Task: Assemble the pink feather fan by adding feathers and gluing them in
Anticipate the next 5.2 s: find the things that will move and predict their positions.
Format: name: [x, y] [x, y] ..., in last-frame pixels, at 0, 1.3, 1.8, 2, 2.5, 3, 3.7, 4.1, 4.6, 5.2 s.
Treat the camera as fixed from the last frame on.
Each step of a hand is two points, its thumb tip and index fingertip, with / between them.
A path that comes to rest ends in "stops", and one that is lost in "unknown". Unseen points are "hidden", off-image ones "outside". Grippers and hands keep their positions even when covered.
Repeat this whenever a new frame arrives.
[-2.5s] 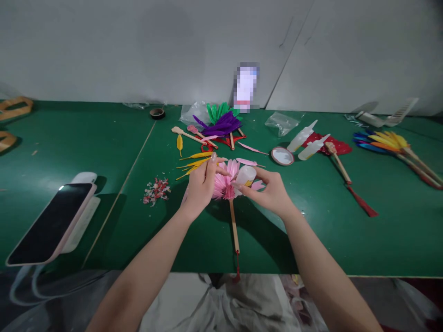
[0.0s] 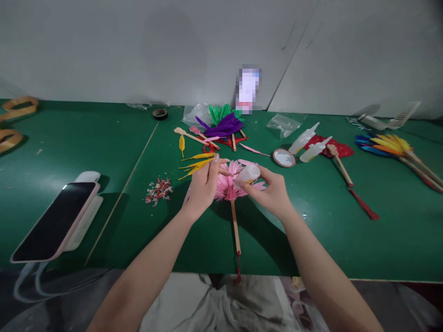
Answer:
white glue bottle: [248, 174] [248, 175] [246, 177] [245, 178] [252, 172] [246, 177] [244, 179] [242, 183] [245, 178] [242, 182]
left hand: [218, 159]/[232, 168] [217, 158]/[231, 168] [216, 159]/[229, 168] [215, 158]/[229, 165] [212, 157]/[228, 172] [213, 157]/[228, 173] [213, 157]/[228, 173] [212, 157]/[229, 170] [215, 158]/[228, 170] [227, 164]/[233, 149]
right hand: [239, 182]/[242, 180] [239, 182]/[242, 180] [237, 185]/[240, 182] [237, 187]/[241, 185] [242, 180]/[242, 175] [238, 183]/[240, 181] [235, 187]/[240, 185] [235, 192]/[237, 189] [237, 187]/[241, 185] [236, 190]/[239, 189]

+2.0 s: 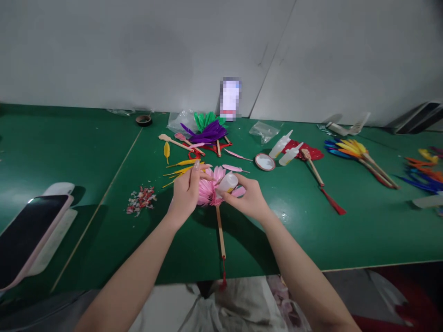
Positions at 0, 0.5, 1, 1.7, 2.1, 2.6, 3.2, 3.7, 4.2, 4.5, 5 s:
left hand: [198, 166]/[212, 172] [195, 165]/[212, 178] [195, 165]/[212, 180] [196, 165]/[212, 180] [195, 165]/[212, 177] [198, 166]/[212, 176] [212, 171]/[217, 156] [212, 172]/[218, 158] [211, 171]/[216, 158] [210, 169]/[214, 157] [208, 166]/[210, 156]
right hand: [220, 193]/[224, 190] [224, 186]/[225, 181] [221, 189]/[223, 186] [218, 193]/[223, 191] [218, 197]/[221, 195] [220, 193]/[224, 191] [219, 196]/[222, 194] [219, 196]/[222, 194] [220, 195]/[221, 191] [221, 192]/[223, 190] [224, 189]/[225, 188]

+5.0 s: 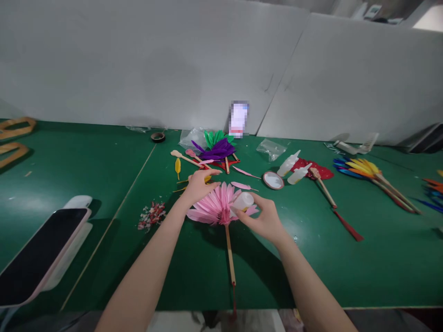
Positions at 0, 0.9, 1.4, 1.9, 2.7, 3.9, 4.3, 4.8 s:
left hand: [219, 183]/[221, 174] [216, 211]/[221, 209] [222, 186]/[222, 183] [223, 183]/[221, 185] [222, 185]/[219, 189] [230, 200]/[228, 176] stops

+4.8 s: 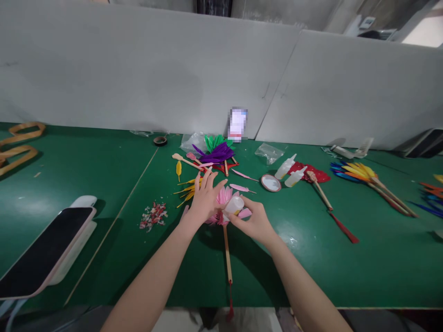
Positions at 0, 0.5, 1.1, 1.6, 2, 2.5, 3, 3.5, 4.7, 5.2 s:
right hand: [228, 214]/[231, 214] [232, 206]/[234, 203] [230, 211]/[233, 210] [233, 208]/[235, 207] [232, 210]/[235, 210] [231, 213]/[232, 209] [230, 215]/[229, 212] [235, 210]/[233, 207] [232, 214]/[230, 208] [233, 213]/[233, 209]

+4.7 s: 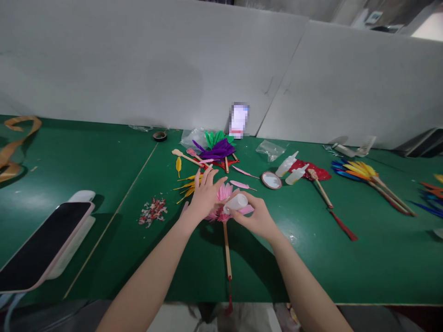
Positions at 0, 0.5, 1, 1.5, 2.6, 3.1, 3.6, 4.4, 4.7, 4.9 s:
white glue bottle: [236, 203] [239, 201] [241, 198] [273, 186] [269, 180] [269, 181] [267, 180] [308, 179] [293, 194] [294, 198]
left hand: [226, 199]/[226, 179] [227, 200]/[226, 179] [229, 201]/[226, 179] [232, 198]/[227, 178] [195, 155]/[213, 153] [196, 157]/[227, 169] [191, 157]/[225, 166] [166, 156]/[177, 159] stops
right hand: [232, 211]/[230, 205] [233, 210]/[233, 205] [234, 207]/[235, 205] [269, 186]/[267, 180] [270, 181]/[264, 177] [269, 181]/[264, 183] [270, 182]/[265, 182] [303, 185]/[302, 178] [282, 198]/[287, 193] [281, 199]/[289, 194]

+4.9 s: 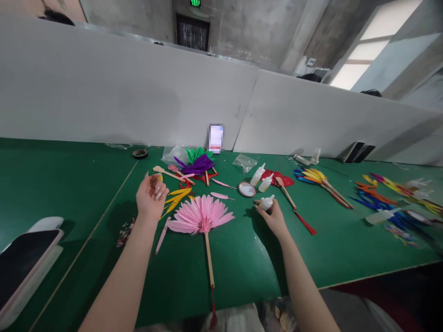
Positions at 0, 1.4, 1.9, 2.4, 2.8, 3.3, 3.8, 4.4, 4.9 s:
pink feather fan with wooden handle: [204, 223] [195, 244] [197, 245] [203, 227] stops
single pink feather: hidden [208, 283] [211, 277] [225, 231] [220, 229] [224, 229] stops
left hand: [149, 174]/[159, 177] [176, 189]/[171, 197] [178, 287]/[167, 301] [210, 261]/[204, 276] [203, 255]/[201, 238] [213, 257]/[212, 232] [219, 256]/[217, 231] stops
right hand: [256, 206]/[262, 201] [227, 245]/[223, 242] [210, 284]/[219, 268] [233, 229]/[235, 237] [230, 221]/[232, 232] [233, 221]/[239, 231] [232, 226]/[232, 224] [232, 224]/[234, 224] [230, 231]/[230, 225]

